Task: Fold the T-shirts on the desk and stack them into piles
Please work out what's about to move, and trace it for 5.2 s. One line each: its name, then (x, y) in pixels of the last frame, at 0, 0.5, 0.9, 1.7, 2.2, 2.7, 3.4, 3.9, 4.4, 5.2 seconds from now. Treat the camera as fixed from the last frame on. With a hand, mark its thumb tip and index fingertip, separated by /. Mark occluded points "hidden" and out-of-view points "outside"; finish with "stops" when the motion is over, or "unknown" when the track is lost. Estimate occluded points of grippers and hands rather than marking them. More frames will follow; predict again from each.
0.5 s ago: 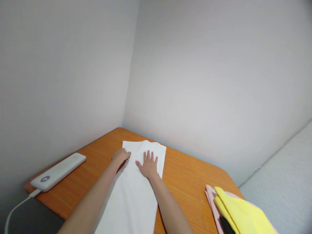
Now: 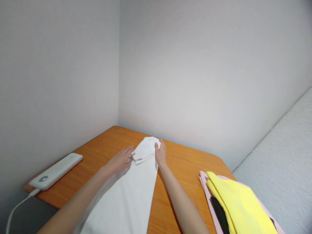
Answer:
white T-shirt: (131, 189) (125, 197) (125, 209) (138, 195) (154, 205) (284, 185) outside (158, 178) (93, 142) (59, 157)
yellow T-shirt: (241, 207) (241, 207) (241, 207) (241, 207) (241, 207) (241, 207) (241, 207) (146, 171) (94, 151) (64, 155)
plain black T-shirt: (219, 213) (219, 213) (219, 213) (219, 213) (219, 213) (219, 213) (219, 213) (151, 178) (101, 153) (68, 153)
pink T-shirt: (208, 197) (208, 197) (208, 197) (208, 197) (208, 197) (208, 197) (208, 197) (146, 157) (110, 134) (85, 149)
black T-shirt with logo: hidden hidden hidden hidden hidden hidden hidden hidden (124, 134) (95, 138)
left hand: (129, 163)/(135, 153) (103, 191)/(97, 197) outside (124, 170)/(121, 171) (140, 204)/(137, 190) (252, 174)/(218, 147) outside/(233, 213) unknown
right hand: (156, 144)/(159, 140) (133, 167)/(137, 156) outside/(135, 227) (163, 191)/(164, 188) (174, 212)/(175, 206) (300, 181)/(288, 160) outside unknown

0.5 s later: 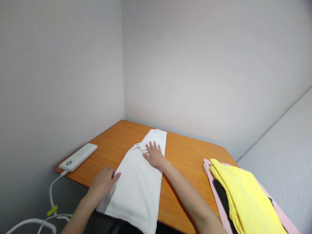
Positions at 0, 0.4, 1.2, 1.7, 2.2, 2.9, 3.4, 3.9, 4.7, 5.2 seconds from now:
white T-shirt: (138, 179) (140, 187) (150, 175) (164, 184) (281, 159) (277, 214) (167, 162) (108, 133) (79, 147) (79, 147)
yellow T-shirt: (246, 198) (246, 198) (246, 198) (246, 198) (246, 198) (246, 198) (156, 161) (108, 141) (83, 145) (83, 145)
plain black T-shirt: (222, 197) (222, 197) (222, 197) (222, 197) (222, 197) (222, 197) (159, 165) (114, 143) (86, 144) (86, 144)
pink T-shirt: (214, 190) (214, 190) (214, 190) (214, 190) (214, 190) (214, 190) (155, 149) (121, 126) (99, 140) (99, 140)
black T-shirt with logo: hidden hidden hidden hidden hidden hidden hidden (133, 126) (106, 132) (132, 158)
left hand: (119, 174)/(114, 179) (111, 207)/(105, 216) (136, 156)/(133, 158) (151, 184)/(148, 174) (254, 155)/(224, 134) (261, 227)/(237, 194) unknown
right hand: (143, 155)/(146, 146) outside/(149, 201) (171, 174)/(172, 172) (182, 191)/(183, 186) (302, 162)/(293, 144) outside unknown

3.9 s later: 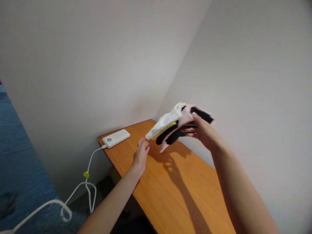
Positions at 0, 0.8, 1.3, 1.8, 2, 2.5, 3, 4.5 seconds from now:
white T-shirt: (166, 121) (124, 118) stops
yellow T-shirt: (163, 131) (128, 118) stops
plain black T-shirt: (164, 135) (131, 118) stops
pink T-shirt: (181, 121) (141, 122) stops
black T-shirt with logo: (188, 128) (146, 116) (160, 160) (171, 179) (169, 179) (178, 173) (172, 179) (194, 190)
left hand: (154, 155)/(151, 150) (131, 159)/(132, 155) (125, 153)/(125, 150) (160, 172)/(160, 170) (165, 194)/(157, 203) (166, 163)/(174, 163) (165, 193)/(166, 185) (181, 117)/(175, 112)
right hand: (192, 119)/(187, 120) (146, 121)/(146, 120) (191, 171)/(188, 167) (170, 183)/(172, 176) (175, 181)/(170, 171) (208, 218)/(223, 207) outside (284, 190)/(280, 197)

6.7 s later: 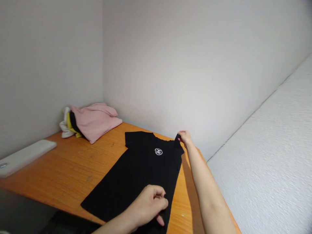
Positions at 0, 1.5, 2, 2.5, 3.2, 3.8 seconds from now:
black T-shirt with logo: (141, 175) (128, 164) (134, 159) (139, 159) (133, 167) (134, 166)

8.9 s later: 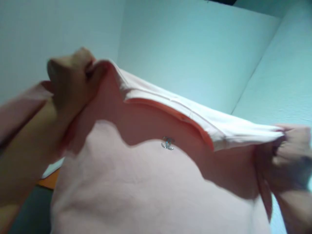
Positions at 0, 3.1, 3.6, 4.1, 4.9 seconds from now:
pink T-shirt: (156, 175) (155, 165) (145, 156) (148, 153) (145, 144)
right hand: (263, 139)/(261, 133) (167, 109)/(168, 111) (151, 110)/(152, 110) (157, 126)/(159, 125) (148, 126)/(152, 124)

